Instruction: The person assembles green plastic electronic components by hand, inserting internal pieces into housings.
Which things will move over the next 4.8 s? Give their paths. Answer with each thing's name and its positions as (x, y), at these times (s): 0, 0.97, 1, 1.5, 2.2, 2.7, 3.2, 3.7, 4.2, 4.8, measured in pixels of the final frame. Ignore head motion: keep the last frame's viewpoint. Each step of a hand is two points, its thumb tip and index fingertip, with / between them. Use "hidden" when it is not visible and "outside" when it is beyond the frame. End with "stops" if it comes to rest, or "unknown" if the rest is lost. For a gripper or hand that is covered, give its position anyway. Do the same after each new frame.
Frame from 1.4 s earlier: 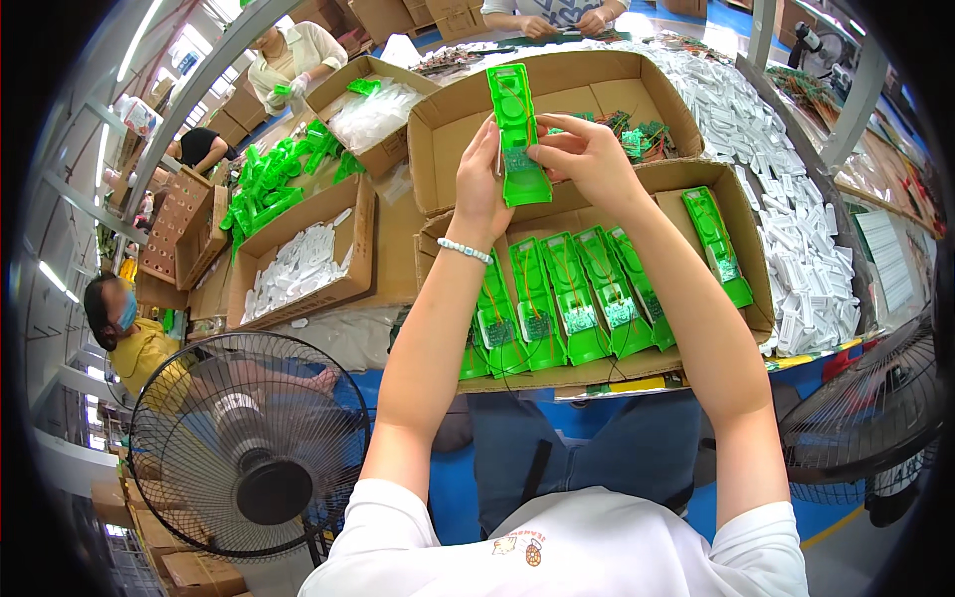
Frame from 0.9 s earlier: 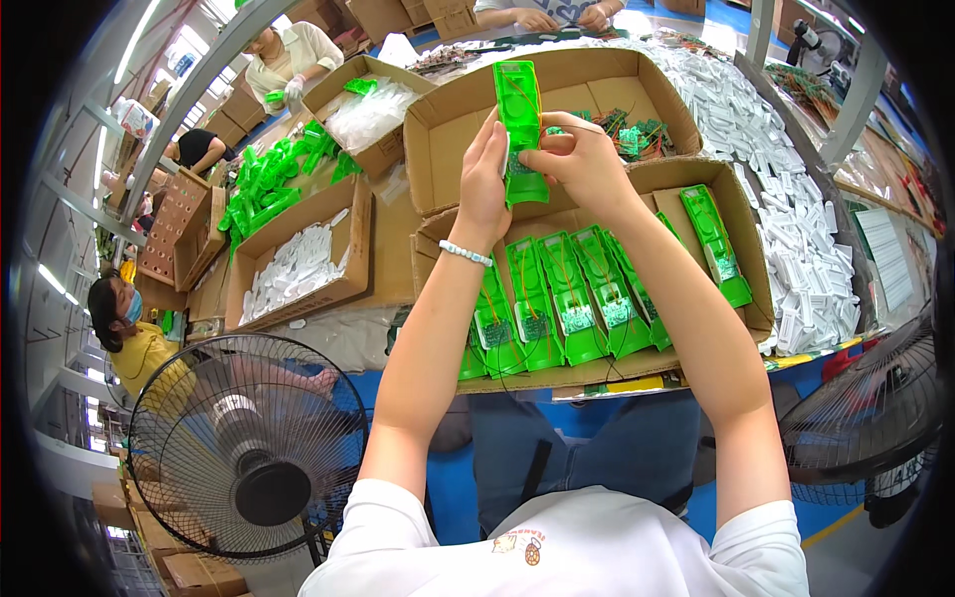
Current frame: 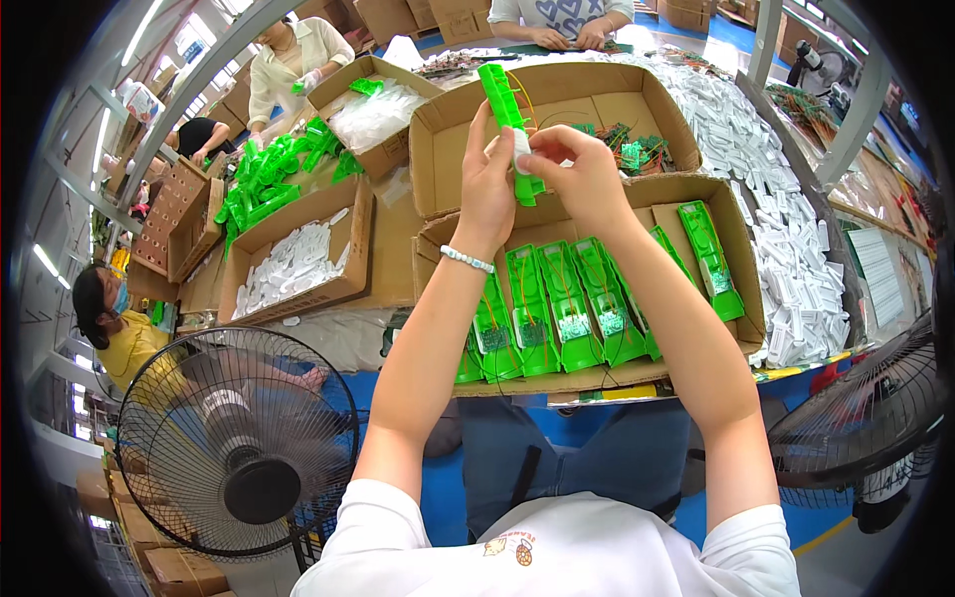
green plastic housing with circuit board and wires: (510, 131) (505, 138) (507, 139) (511, 141) (516, 143) (519, 144) (516, 147) (500, 140) (489, 134) (508, 144)
small white oval plastic piece: (521, 149) (527, 152) (527, 152) (523, 158) (527, 160) (528, 163) (526, 167) (495, 156) (476, 162) (487, 168)
left hand: (504, 127)/(496, 100) (498, 126)/(505, 108) (500, 126)/(507, 107) (502, 127)/(496, 106) (503, 131)/(500, 110) (504, 133)/(502, 114) (503, 136)/(505, 118) (480, 128)/(510, 116) (454, 127)/(495, 114) (482, 133)/(514, 127)
right hand: (522, 158)/(532, 146) (535, 155)/(530, 149) (535, 155)/(531, 149) (531, 159)/(529, 153) (535, 153)/(531, 156) (532, 154)/(530, 160) (531, 157)/(529, 161) (529, 141)/(532, 128) (515, 165)/(512, 147) (524, 178)/(524, 162)

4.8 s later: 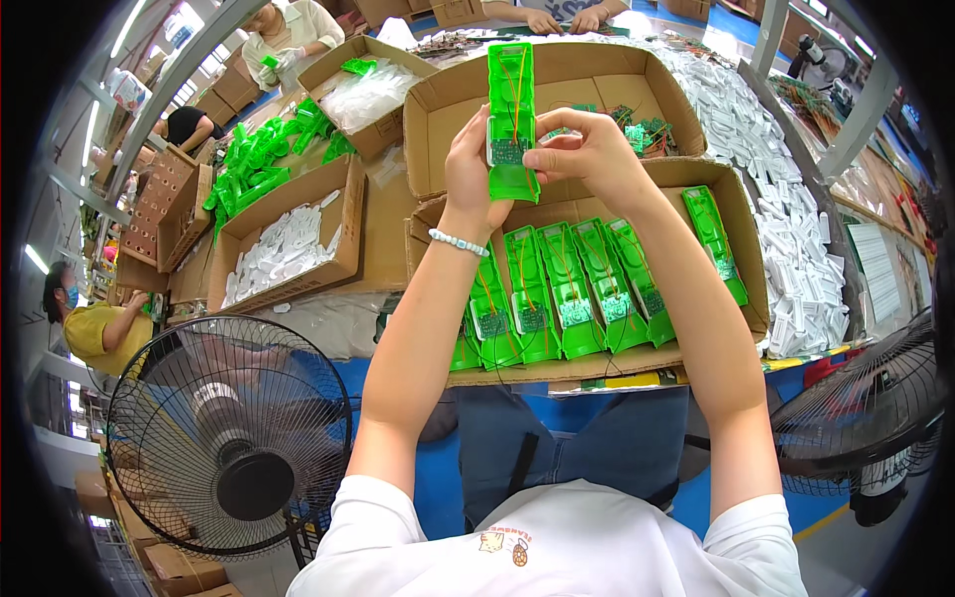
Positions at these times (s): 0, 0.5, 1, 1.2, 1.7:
left hand: (485, 110)/(519, 104) (478, 105)/(513, 96) (501, 119)/(522, 92) (511, 118)/(524, 86) (517, 124)/(527, 92)

